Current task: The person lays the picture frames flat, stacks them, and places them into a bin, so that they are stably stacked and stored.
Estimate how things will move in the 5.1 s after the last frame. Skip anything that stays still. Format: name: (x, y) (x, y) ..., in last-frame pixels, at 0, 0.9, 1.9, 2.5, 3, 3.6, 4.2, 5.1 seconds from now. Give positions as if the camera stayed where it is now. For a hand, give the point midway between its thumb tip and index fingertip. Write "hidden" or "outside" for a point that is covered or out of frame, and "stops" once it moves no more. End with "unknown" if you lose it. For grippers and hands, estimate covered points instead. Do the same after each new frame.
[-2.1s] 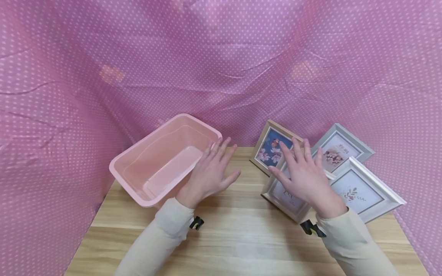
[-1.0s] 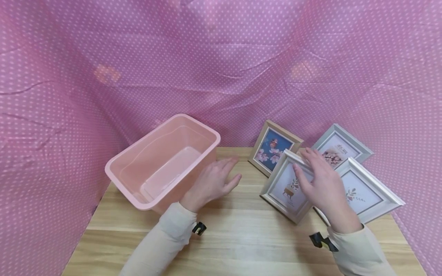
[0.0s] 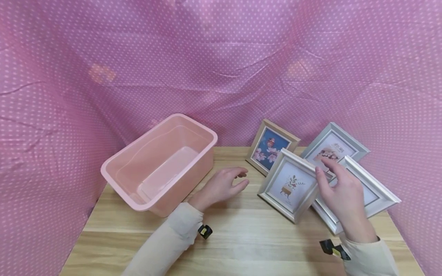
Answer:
small cream picture frame with deer print: (290, 186) (290, 186) (290, 187) (290, 185) (291, 187) (291, 187) (287, 185) (274, 185)
left hand: (244, 176) (250, 180) (258, 186) (259, 186) (258, 187) (257, 189) (253, 190) (242, 187)
right hand: (316, 164) (328, 175) (325, 178) (324, 178) (326, 178) (326, 176) (321, 171) (307, 166)

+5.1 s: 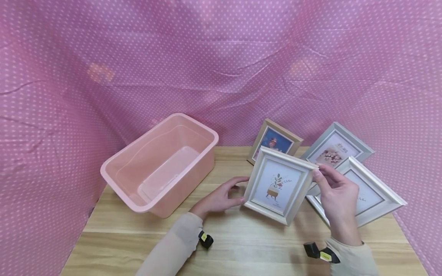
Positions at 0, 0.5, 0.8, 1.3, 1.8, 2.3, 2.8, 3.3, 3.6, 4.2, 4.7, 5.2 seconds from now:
small cream picture frame with deer print: (276, 187) (269, 188) (265, 189) (263, 188) (262, 188) (261, 187) (260, 187) (256, 186) (256, 186) (256, 187) (255, 190) (256, 193)
left hand: (243, 189) (237, 189) (235, 189) (233, 191) (230, 196) (228, 205) (225, 204) (220, 200) (217, 197) (214, 193) (213, 190) (214, 187)
right hand: (310, 168) (302, 167) (297, 165) (294, 166) (294, 166) (293, 166) (291, 167) (290, 169) (292, 171) (292, 180) (292, 189) (292, 198)

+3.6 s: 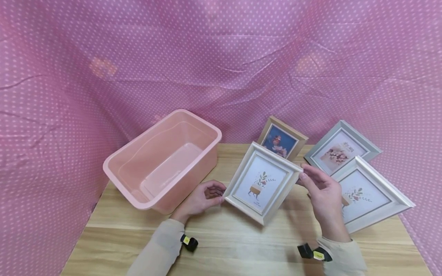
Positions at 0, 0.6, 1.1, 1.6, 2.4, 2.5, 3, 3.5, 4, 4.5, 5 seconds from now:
small cream picture frame with deer print: (260, 184) (259, 185) (259, 188) (259, 191) (255, 194) (255, 194) (254, 195) (253, 196) (251, 196) stops
left hand: (220, 195) (217, 190) (216, 187) (216, 185) (215, 180) (215, 180) (216, 179) stops
right hand: (296, 170) (296, 180) (297, 188) (296, 197) (290, 209) (289, 210) (285, 212) (281, 213) (278, 214) stops

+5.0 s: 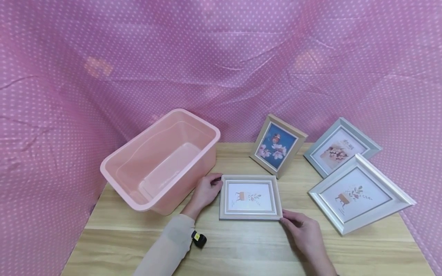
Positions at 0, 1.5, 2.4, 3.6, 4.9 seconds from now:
left hand: (218, 178) (224, 169) (232, 164) (241, 162) (247, 161)
right hand: (276, 215) (290, 185) (299, 162) (303, 150) (298, 139)

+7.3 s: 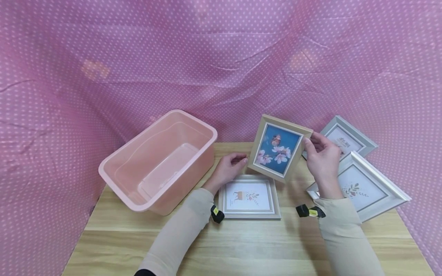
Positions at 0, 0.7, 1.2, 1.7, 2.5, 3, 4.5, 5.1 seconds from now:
wooden picture frame with blue floral print: (277, 149) (276, 151) (271, 156) (269, 159) (269, 160) (269, 161) (264, 162) (262, 163)
left hand: (243, 158) (243, 158) (241, 157) (240, 159) (240, 163) (240, 169) (231, 176) (228, 177)
right hand: (302, 134) (301, 135) (296, 139) (294, 141) (294, 142) (294, 142) (292, 143) (290, 144)

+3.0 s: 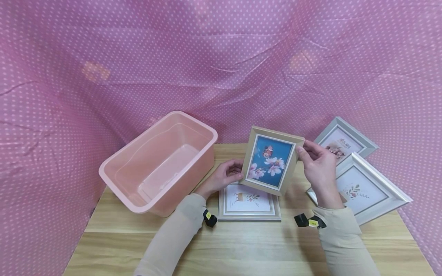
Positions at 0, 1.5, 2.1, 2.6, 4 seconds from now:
wooden picture frame with blue floral print: (269, 162) (265, 163) (262, 164) (262, 165) (258, 168)
left hand: (240, 170) (232, 177) (228, 179) (226, 180) (216, 175)
right hand: (295, 143) (292, 144) (290, 145) (290, 146) (290, 163)

